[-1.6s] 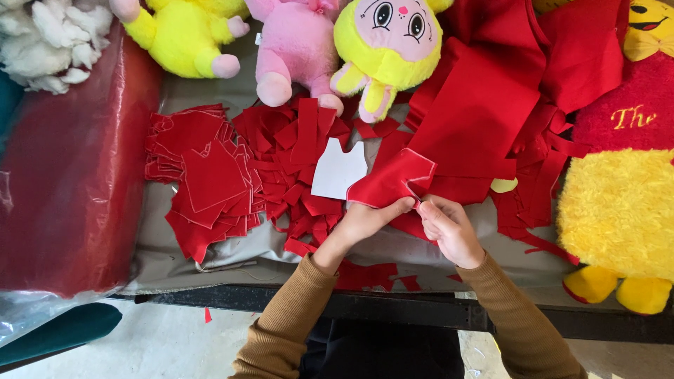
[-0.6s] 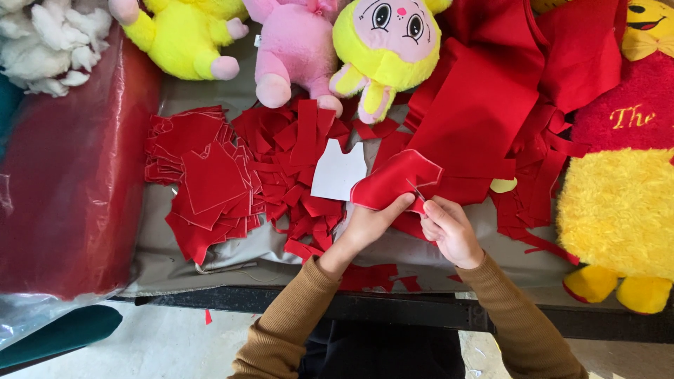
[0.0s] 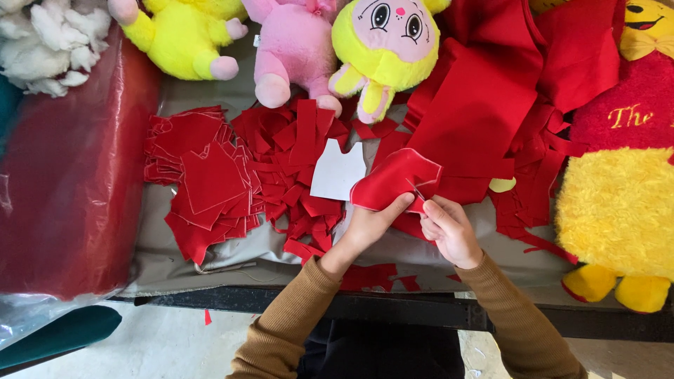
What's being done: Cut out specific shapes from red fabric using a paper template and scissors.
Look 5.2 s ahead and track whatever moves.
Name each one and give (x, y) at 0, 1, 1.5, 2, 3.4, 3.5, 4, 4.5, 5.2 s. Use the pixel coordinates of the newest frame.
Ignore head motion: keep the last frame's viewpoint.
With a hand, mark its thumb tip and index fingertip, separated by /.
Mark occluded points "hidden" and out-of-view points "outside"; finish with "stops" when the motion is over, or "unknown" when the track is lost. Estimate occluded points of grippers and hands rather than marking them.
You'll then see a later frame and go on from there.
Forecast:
vest-shaped red fabric piece: (397, 179) (397, 193) (399, 194) (426, 183) (417, 224) stops
small black scissors: (420, 196) (423, 194) (425, 194) (440, 187) (421, 197) stops
left hand: (416, 198)/(406, 184) (412, 203)/(397, 187) (413, 203)/(398, 189) (433, 258)/(413, 269) (412, 198)/(407, 202) (414, 198)/(408, 203) (417, 199)/(411, 203) (417, 196)/(412, 199) (413, 194)/(410, 196)
right hand: (427, 203)/(424, 218) (429, 202)/(427, 223) (430, 201)/(427, 220) (441, 198)/(438, 213) (432, 206)/(421, 221) (433, 206)/(421, 221) (435, 212)/(422, 218) (437, 209)/(420, 206) (434, 210)/(418, 208)

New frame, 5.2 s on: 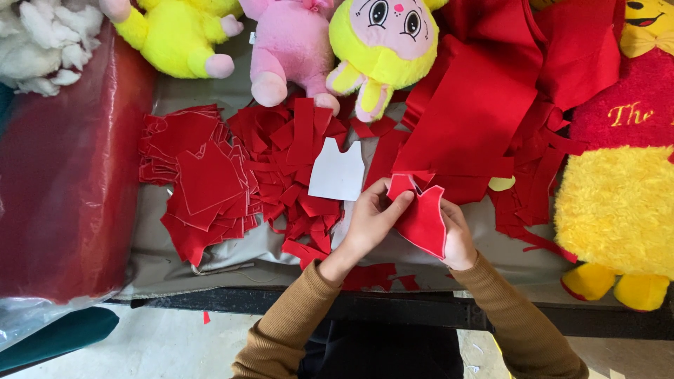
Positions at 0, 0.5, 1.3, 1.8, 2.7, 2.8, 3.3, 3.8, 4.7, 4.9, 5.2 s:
vest-shaped red fabric piece: (421, 219) (421, 224) (421, 223) (420, 222) (426, 226) (423, 224) (398, 222) (401, 225) stops
left hand: (413, 190)/(410, 192) (418, 194)/(415, 197) (412, 189)/(412, 195) (407, 184)/(411, 197) (422, 194)/(419, 205) (415, 191)/(416, 200) (404, 187)/(403, 191) (409, 194)/(408, 194) stops
right hand: (434, 206)/(418, 204) (434, 207)/(420, 210) (430, 207)/(419, 213) (433, 210)/(421, 213) (434, 204)/(430, 215) (440, 199)/(432, 215) (421, 203)/(413, 214) (423, 202)/(417, 210) (424, 204)/(419, 214) stops

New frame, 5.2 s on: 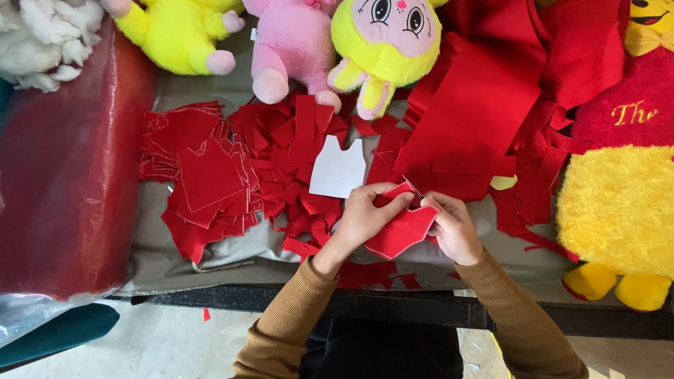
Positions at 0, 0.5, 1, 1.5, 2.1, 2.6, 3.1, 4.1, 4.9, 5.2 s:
vest-shaped red fabric piece: (401, 225) (401, 226) (402, 228) (406, 206) (404, 191) (407, 187) (370, 152) (375, 157) stops
small black scissors: (418, 193) (422, 187) (417, 191) (433, 177) (442, 186) (450, 179) (423, 194) (409, 204) stops
left hand: (410, 193)/(412, 193) (410, 192)/(412, 195) (413, 194)/(415, 198) (399, 179)/(406, 176) (405, 182)/(404, 174) (407, 189)/(410, 186) (370, 172)/(383, 177) (399, 184)/(391, 169) stops
right hand: (422, 200)/(422, 215) (428, 195)/(427, 211) (424, 199)/(422, 215) (440, 189)/(432, 207) (427, 191)/(430, 197) (435, 190)/(437, 195) (423, 197)/(409, 197) (413, 209)/(406, 203) (416, 210)/(410, 206) (416, 211)/(410, 208)

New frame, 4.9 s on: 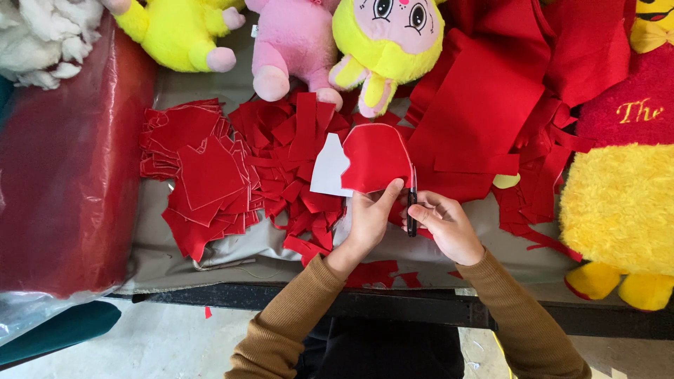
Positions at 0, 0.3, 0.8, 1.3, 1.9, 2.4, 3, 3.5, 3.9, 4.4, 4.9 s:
vest-shaped red fabric piece: (377, 158) (378, 158) (379, 159) (380, 160) (375, 159) (384, 163) (384, 163) (382, 163) (390, 165) stops
left hand: (402, 181)/(396, 169) (405, 181)/(398, 169) (402, 181)/(396, 168) (404, 183)/(394, 164) (399, 183)/(390, 165) (406, 186)/(400, 173) (409, 190)/(401, 172) (408, 189)/(399, 170) (415, 196)/(409, 176) stops

